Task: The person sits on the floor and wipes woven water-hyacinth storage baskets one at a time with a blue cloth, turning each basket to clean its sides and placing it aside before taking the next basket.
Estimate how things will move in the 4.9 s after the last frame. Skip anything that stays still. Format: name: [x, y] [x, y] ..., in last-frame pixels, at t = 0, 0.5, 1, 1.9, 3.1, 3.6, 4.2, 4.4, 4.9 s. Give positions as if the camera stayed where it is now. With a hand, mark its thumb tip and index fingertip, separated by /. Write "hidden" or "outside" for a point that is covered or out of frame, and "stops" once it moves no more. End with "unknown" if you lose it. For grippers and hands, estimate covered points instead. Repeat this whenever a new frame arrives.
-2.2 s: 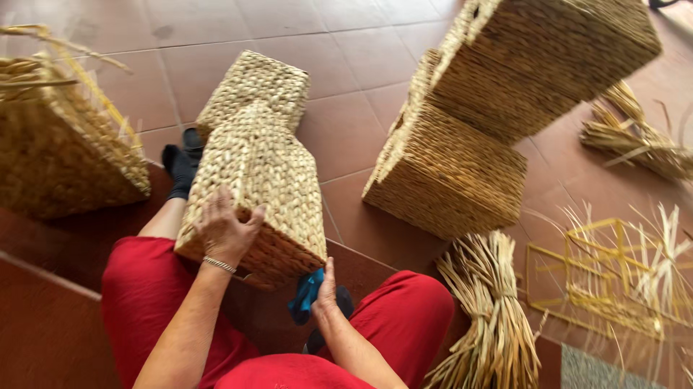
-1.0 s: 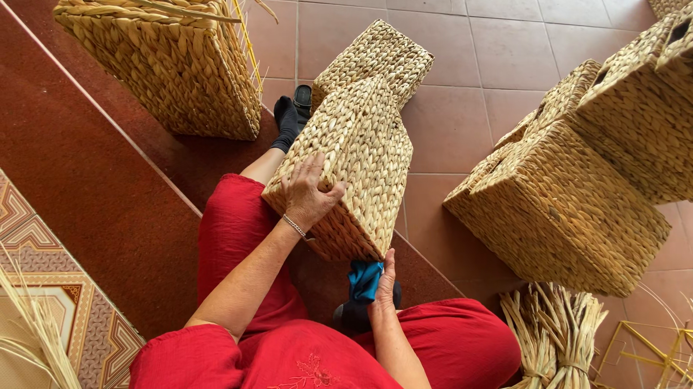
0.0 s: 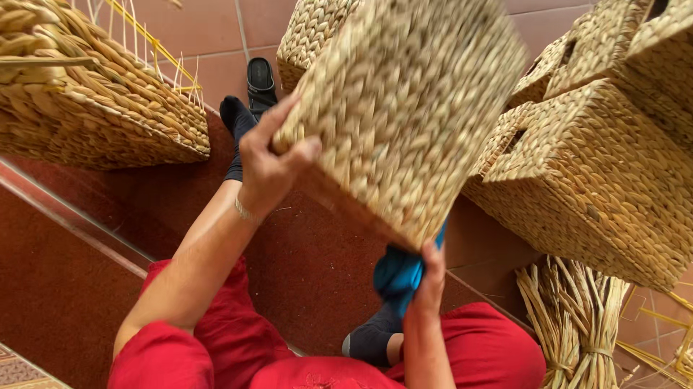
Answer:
woven water-hyacinth basket: [401, 113] [366, 43] [348, 26] stops
woven water-hyacinth basket: [590, 178] [590, 178] [590, 178] [600, 203] [379, 237] [370, 208] [354, 218] [362, 216] [362, 217]
blue cloth: [401, 276] [421, 103] [408, 127] [669, 332] [499, 197] [394, 178] [448, 159] [443, 159] [338, 212]
right hand: [430, 241]/[424, 219] [433, 62]/[438, 54] [404, 115]/[406, 104] outside [499, 184]/[500, 169] [386, 182]/[398, 163] [434, 161]/[451, 142] [424, 166]/[443, 148] [354, 229]/[352, 210]

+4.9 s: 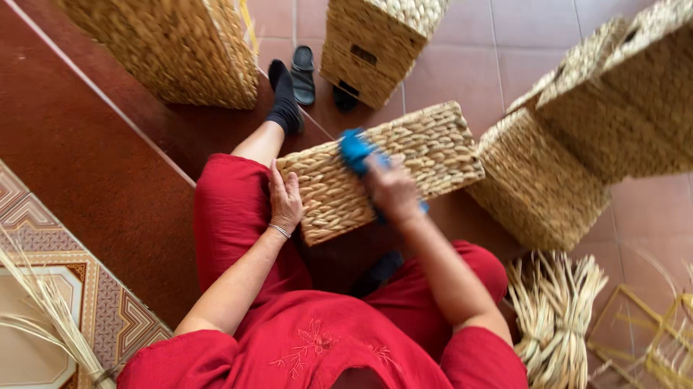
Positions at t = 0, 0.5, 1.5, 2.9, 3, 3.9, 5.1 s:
woven water-hyacinth basket: [377, 173] [377, 179] [381, 203] [373, 200] [374, 200] [378, 212] [365, 237]
blue cloth: [361, 157] [384, 168] [461, 198] [467, 197] [467, 197] [361, 196] [374, 242]
left hand: [293, 170]/[271, 155] [281, 181]/[263, 166] [259, 183]/[257, 176] [280, 191]/[280, 184] [280, 188]/[280, 179] [293, 180]/[297, 174] [290, 194]/[291, 189]
right hand: [371, 175]/[373, 155] [371, 194]/[378, 176] [465, 183]/[472, 176] [474, 177]/[480, 174] [475, 181]/[481, 177] [353, 226]/[363, 204] [360, 259]/[387, 245]

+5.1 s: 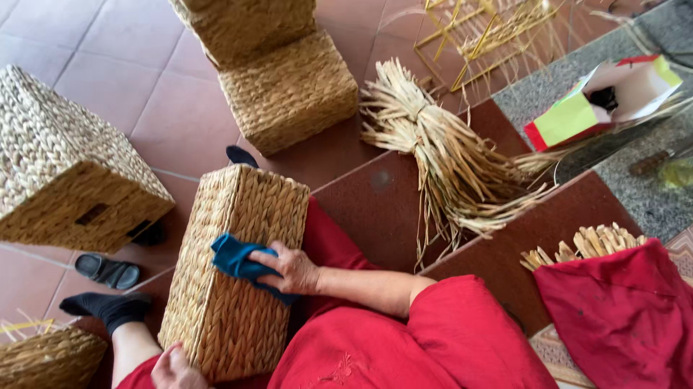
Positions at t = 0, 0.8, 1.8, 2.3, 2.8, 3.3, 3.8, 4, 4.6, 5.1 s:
woven water-hyacinth basket: [236, 270] [236, 252] [221, 246] [224, 253] [240, 267] [240, 264] [238, 265] [230, 265] [137, 289] [163, 303]
blue cloth: [245, 263] [203, 330] [190, 268] [203, 242] [217, 214] [227, 325] [234, 161] [252, 156] [251, 165] [268, 240]
left hand: [169, 334]/[171, 328] [186, 355]/[187, 336] [191, 328]/[178, 320] [194, 342]/[181, 330] [196, 358]/[192, 346] [201, 349]/[206, 331] [198, 346]/[202, 325] [189, 343]/[196, 322] outside/[89, 369] unknown
right hand: [260, 280]/[251, 251] [223, 338]/[208, 327] [202, 276]/[192, 266] [212, 248]/[218, 246] [217, 225]/[230, 223] [210, 351]/[212, 345] [223, 161]/[228, 149] [228, 139]/[240, 137] [244, 154]/[242, 154] [257, 243]/[266, 237]

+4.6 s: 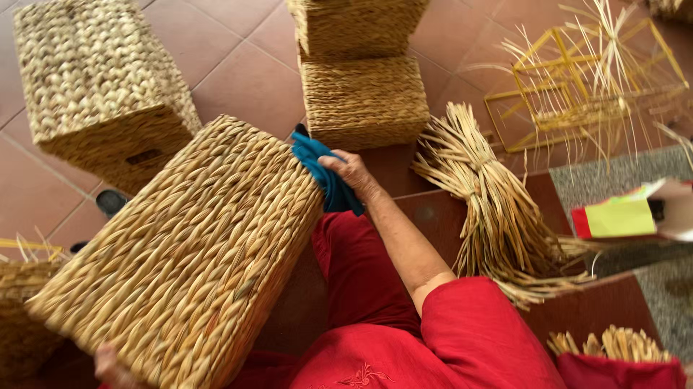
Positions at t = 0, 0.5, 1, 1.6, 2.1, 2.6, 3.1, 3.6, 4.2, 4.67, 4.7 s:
woven water-hyacinth basket: [182, 259] [191, 276] [187, 291] [205, 293] [184, 287] [179, 276] [176, 281] [179, 281] [173, 284] [177, 279] [176, 280]
blue cloth: [323, 171] [304, 244] [147, 340] [231, 252] [259, 208] [185, 277] [262, 199] [203, 277] [293, 202] [173, 294] [160, 306]
right hand: [322, 159]/[316, 157] [294, 244]/[302, 240] [187, 374]/[161, 356] [233, 272]/[225, 246] [253, 213]/[249, 194] [206, 292]/[189, 270] [248, 197]/[247, 180] [209, 282]/[193, 260] [281, 198]/[282, 184] [206, 308]/[185, 285] [197, 321]/[171, 300]

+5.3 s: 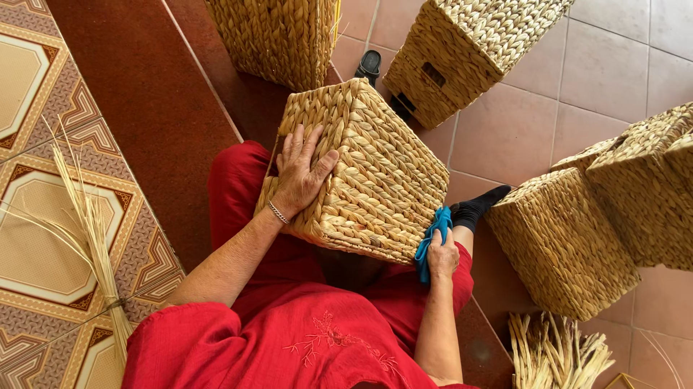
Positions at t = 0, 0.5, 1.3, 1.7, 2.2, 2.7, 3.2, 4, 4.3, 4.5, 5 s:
blue cloth: [433, 240] [401, 233] [403, 215] [422, 231] [383, 158] [420, 228] [389, 181] [391, 221] [381, 200] [407, 221] [411, 223]
left hand: [334, 158]/[320, 128] [329, 155]/[315, 127] [330, 154]/[316, 126] [324, 148]/[317, 124] [330, 159]/[315, 127] [333, 157]/[318, 124] [329, 158]/[316, 129] [333, 153]/[320, 126] [335, 152]/[320, 124] [334, 154]/[321, 126] [319, 109]/[304, 79]
right hand: [436, 225]/[445, 220] [400, 223]/[414, 210] [401, 214]/[416, 199] [423, 213]/[434, 208] [382, 156]/[394, 136] [421, 212]/[431, 206] [385, 182]/[397, 164] [390, 218]/[402, 201] [376, 212]/[391, 191] [408, 217]/[422, 204] [412, 219]/[426, 208]

